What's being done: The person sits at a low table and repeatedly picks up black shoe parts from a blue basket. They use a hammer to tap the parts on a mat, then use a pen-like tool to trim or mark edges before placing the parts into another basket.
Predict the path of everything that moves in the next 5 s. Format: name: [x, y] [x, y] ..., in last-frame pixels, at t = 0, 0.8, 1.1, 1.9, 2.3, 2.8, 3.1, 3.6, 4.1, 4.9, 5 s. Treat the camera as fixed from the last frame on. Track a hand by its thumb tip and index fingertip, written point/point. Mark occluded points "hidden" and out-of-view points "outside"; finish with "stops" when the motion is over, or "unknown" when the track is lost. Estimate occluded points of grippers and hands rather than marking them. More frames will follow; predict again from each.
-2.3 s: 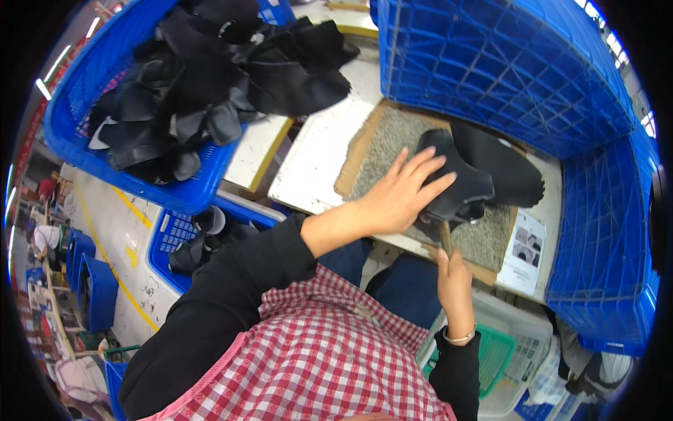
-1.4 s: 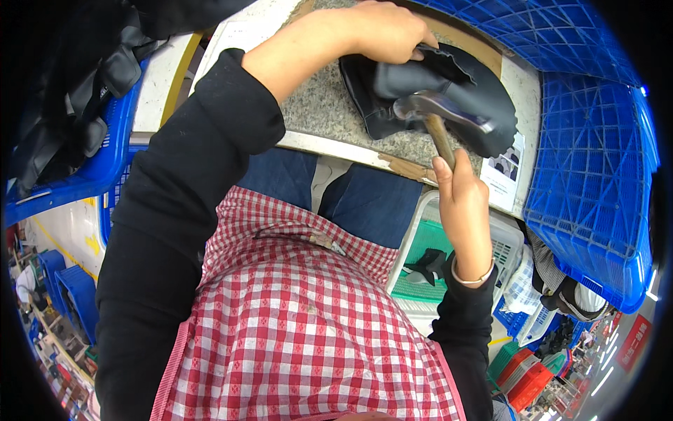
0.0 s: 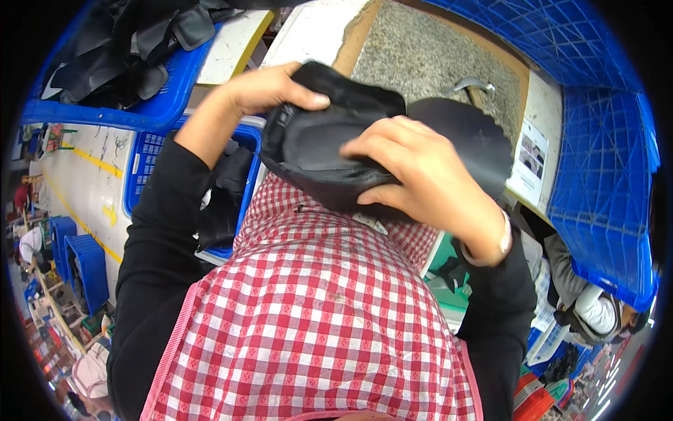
black shoe upper: [363, 147] [341, 186] [185, 184] [203, 214] hidden hidden hidden hidden hidden hidden hidden
black shoe upper: outside outside outside outside outside outside outside outside outside [249, 2] [242, 1]
blue basket of shoe parts: [116, 68] [116, 68] [116, 68] [116, 68] [96, 60] [107, 51] [114, 34] stops
left hand: [326, 99]/[326, 83] [321, 174]/[314, 165] [171, 212]/[162, 202] [187, 221]/[179, 217] [148, 104]/[100, 122] [85, 138]/[70, 148] [134, 86]/[106, 80] [254, 56]/[260, 48] [320, 48]/[306, 25] [196, 10]/outside [190, 2]/outside
right hand: [372, 197]/[358, 154] [374, 178]/[381, 176] [348, 158]/[356, 156] [350, 185]/[351, 182] [356, 129]/[357, 124] [385, 138]/[385, 137] [433, 111]/[435, 105] [444, 113]/[451, 106] [456, 132]/[455, 123] [477, 143]/[488, 138] [475, 140]/[487, 134]

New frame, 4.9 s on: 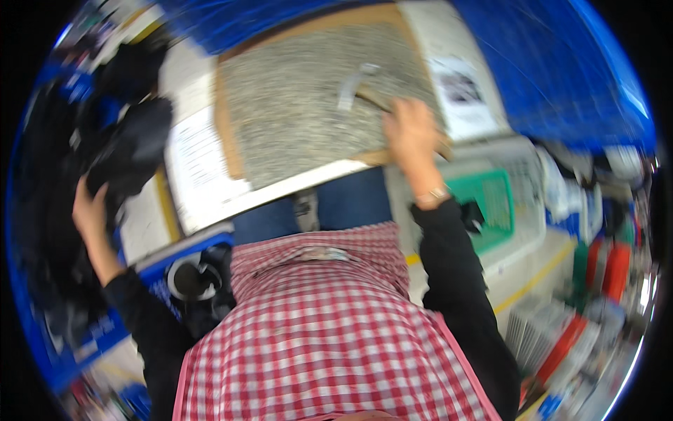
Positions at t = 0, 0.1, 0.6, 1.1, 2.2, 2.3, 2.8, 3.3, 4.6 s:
black shoe upper: [131, 147] [126, 151] [250, 104] [275, 82] [244, 73] [239, 73] [249, 73] [269, 81] [267, 83]
white basket holding a green basket: [478, 205] [478, 205] [478, 205] [478, 205] [478, 205] [477, 207] [464, 208] stops
large blue plastic crate: [242, 16] [242, 16] [242, 16] [242, 16] [242, 16] [242, 16] [242, 16] [242, 16] outside
large blue plastic crate: [557, 68] [557, 68] [557, 68] [557, 68] [557, 68] [557, 68] [557, 68] [557, 68] [577, 53]
left hand: [102, 184]/[88, 174] [93, 183]/[83, 179] [243, 171]/[265, 152] [193, 144]/[178, 122] [193, 118]/[188, 97] [189, 118]/[183, 98] [198, 121]/[195, 95] [225, 127]/[227, 96] unknown
right hand: [388, 116]/[394, 104] [384, 115]/[390, 102] [366, 182]/[379, 164] [328, 216]/[327, 214] [423, 231]/[421, 226] [419, 237]/[417, 233] [392, 250]/[406, 237] [443, 192]/[444, 189] [594, 83]/[615, 75]

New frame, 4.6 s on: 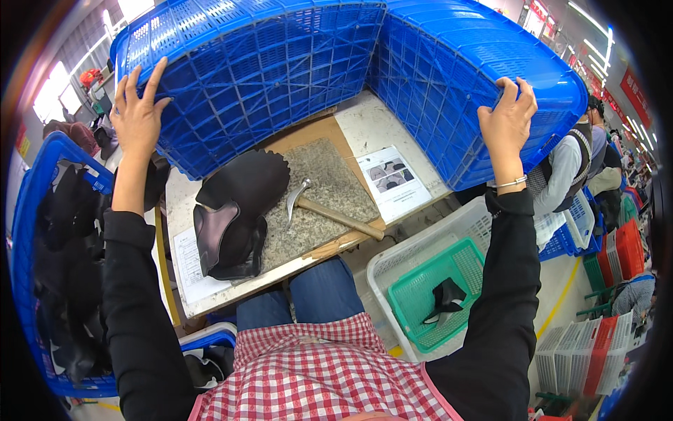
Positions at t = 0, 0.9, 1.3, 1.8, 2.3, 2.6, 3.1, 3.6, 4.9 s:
hammer with wooden handle: [328, 213] [328, 213] [328, 213] [328, 213] [328, 213] [328, 213] [307, 204] [326, 198] [449, 293]
black shoe upper: [238, 210] [238, 210] [238, 210] [238, 210] [237, 204] [238, 202] [240, 208] [239, 210] [220, 194]
large blue plastic crate: [252, 79] [247, 64] stops
large blue plastic crate: [468, 89] [467, 113] [449, 108] [464, 99] stops
left hand: [162, 97]/[166, 63] [210, 202]/[213, 161] [184, 247]/[184, 208] [221, 262]/[211, 232] [216, 241]/[218, 223] [220, 232]/[221, 215] [213, 245]/[215, 228] [206, 242]/[208, 222] [196, 236]/[188, 221]
right hand: [492, 106]/[501, 81] [465, 187]/[454, 192] [458, 185]/[449, 184] [374, 218]/[376, 208] [306, 250]/[302, 227] [309, 245]/[301, 221] [314, 208]/[313, 201] [331, 208]/[334, 196] [420, 284]/[423, 280]

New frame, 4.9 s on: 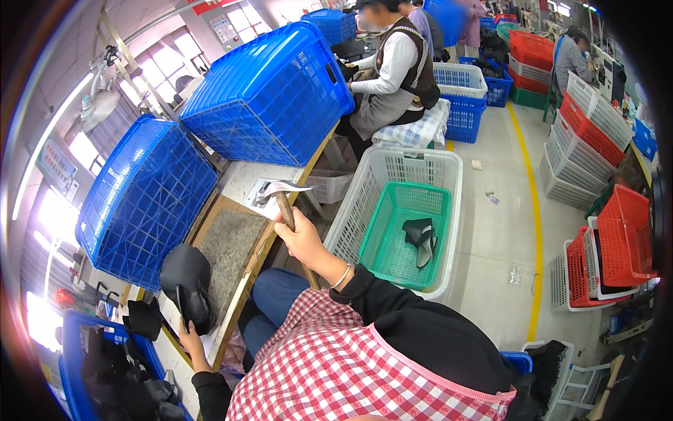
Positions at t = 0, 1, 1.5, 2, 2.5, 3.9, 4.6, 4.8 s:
hammer with wooden handle: [286, 210] [294, 235] [283, 238] [232, 258] [216, 250] [243, 253] [276, 198] [289, 199]
black shoe upper: [188, 286] [190, 285] [179, 279] [212, 255] [225, 252] [221, 248] [163, 324] [168, 337]
left hand: [191, 321]/[181, 316] [191, 321]/[184, 313] [176, 320]/[166, 308] [203, 279]/[198, 262] [207, 253]/[207, 247] [203, 261]/[194, 252] [157, 362]/[155, 363] [169, 380]/[170, 380]
right hand: [277, 224]/[279, 221] [291, 247]/[293, 245] [284, 245]/[285, 250] [239, 263]/[242, 257] [221, 261]/[221, 254] [248, 257]/[253, 248] [275, 203]/[276, 208] [284, 193]/[283, 197]

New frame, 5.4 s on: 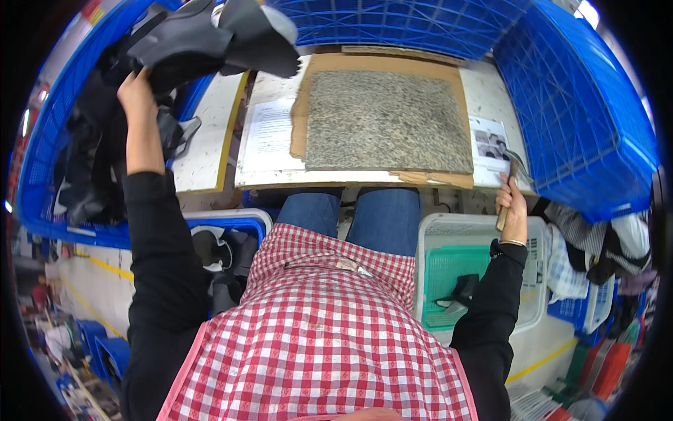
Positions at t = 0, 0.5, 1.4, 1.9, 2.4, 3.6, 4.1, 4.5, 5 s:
hammer with wooden handle: [511, 177] [508, 171] [411, 131] [411, 137] [428, 126] [411, 145] [414, 146] [397, 159] [406, 159]
black shoe upper: [216, 44] [212, 32] [363, 108] [361, 116] [363, 118] hidden hidden hidden hidden
black shoe upper: hidden hidden hidden hidden hidden hidden [225, 66] [329, 76] [381, 103]
left hand: [149, 64]/[150, 69] [153, 20]/[151, 11] [364, 88]/[381, 66] [353, 130]/[348, 91] [349, 128]/[349, 87] [198, 89]/[193, 78] [196, 86]/[200, 83] [271, 101]/[273, 73] [357, 124]/[373, 103]
right hand: [511, 176]/[502, 174] [499, 173]/[498, 182] [415, 154]/[427, 154] [416, 150]/[429, 154] [420, 149]/[433, 157] [412, 158]/[424, 160] [414, 158]/[424, 162] [394, 173]/[398, 163] [412, 176]/[422, 180]

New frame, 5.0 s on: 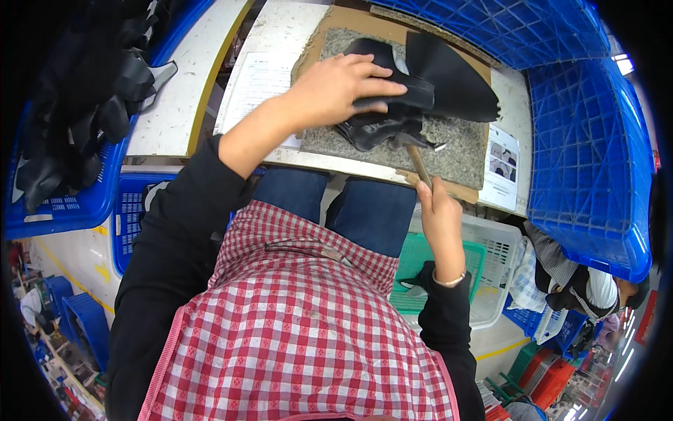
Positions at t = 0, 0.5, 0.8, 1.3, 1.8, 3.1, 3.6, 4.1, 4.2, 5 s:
hammer with wooden handle: [417, 160] [431, 134] [440, 131] [425, 128] [438, 134] [462, 136] [427, 151] [470, 145] [461, 152] [463, 155]
black shoe upper: [412, 93] [417, 97] [418, 94] [421, 94] [420, 96] [379, 76] [395, 112] stops
left hand: [375, 109]/[402, 90] [435, 74]/[429, 69] [441, 67]/[428, 64] [436, 61]/[423, 60] [433, 65]/[419, 65] [471, 12]/[465, 1] [412, 76]/[438, 59] [390, 116]/[400, 72] [393, 115]/[405, 72] [393, 110]/[402, 68]
right hand: [421, 183]/[428, 187] [428, 157]/[439, 163] [430, 154]/[441, 162] [432, 153]/[445, 161] [442, 149]/[452, 159] [448, 173]/[456, 179] [420, 171]/[432, 177] [458, 166]/[464, 174] [450, 173]/[460, 178] [462, 180]/[468, 183]

